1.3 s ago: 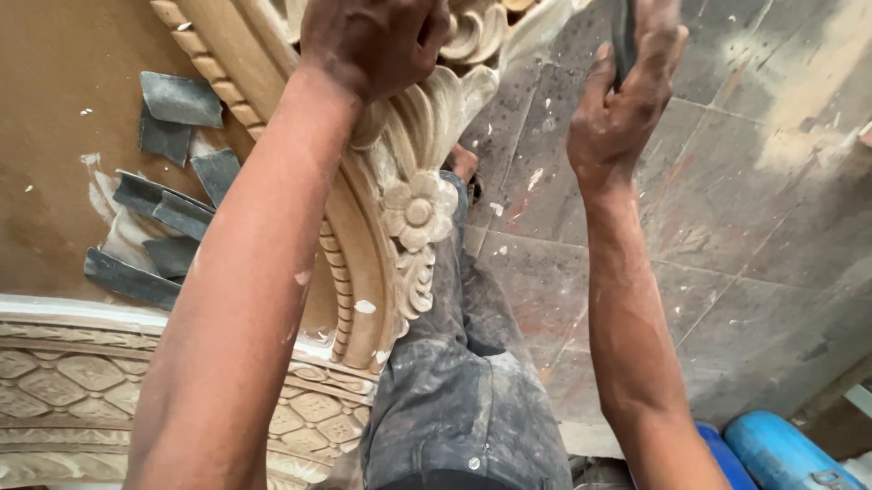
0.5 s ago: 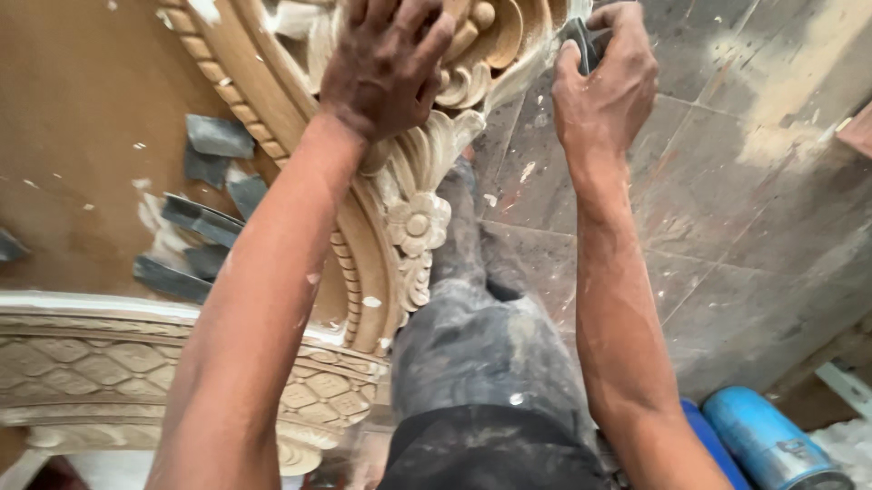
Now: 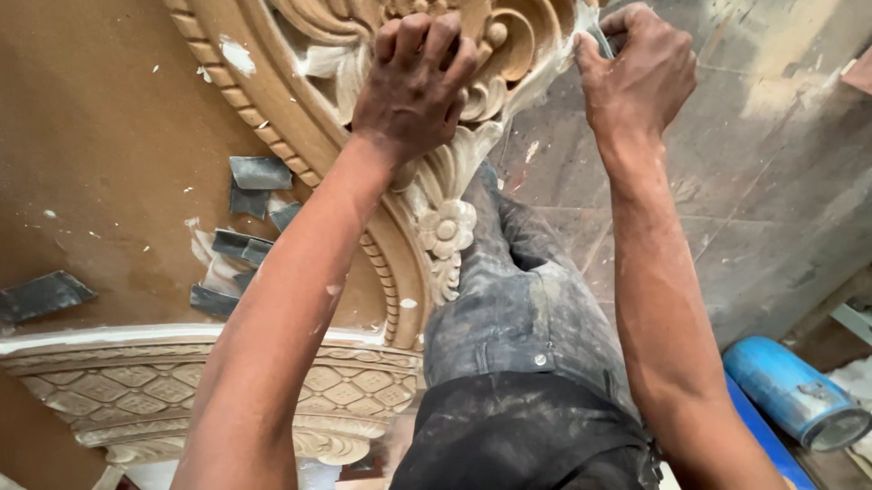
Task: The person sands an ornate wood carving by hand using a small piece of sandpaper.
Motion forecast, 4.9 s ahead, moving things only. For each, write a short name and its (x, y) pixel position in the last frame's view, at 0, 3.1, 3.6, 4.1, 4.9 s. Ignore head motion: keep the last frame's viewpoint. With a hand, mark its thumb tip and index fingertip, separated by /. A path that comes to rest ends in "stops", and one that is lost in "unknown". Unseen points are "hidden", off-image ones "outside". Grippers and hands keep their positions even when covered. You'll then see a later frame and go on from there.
small folded gray sandpaper: (598, 35) hidden (568, 32) (561, 30) (551, 27)
left hand: (452, 91)/(466, 47) (474, 62)/(489, 16) unknown

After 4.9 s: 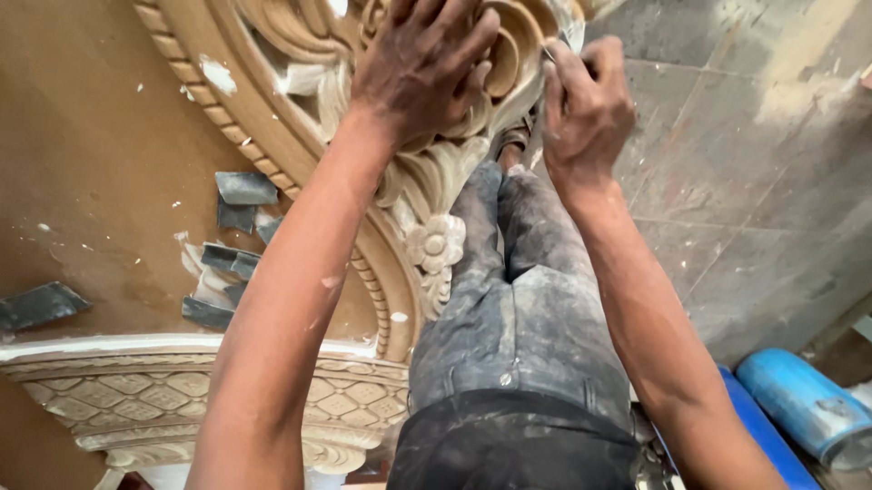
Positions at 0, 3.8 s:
small folded gray sandpaper: (556, 56) (584, 95)
left hand: (470, 66)/(481, 18) (514, 56)/(511, 17)
right hand: (545, 58)/(552, 39) (598, 92)/(561, 90)

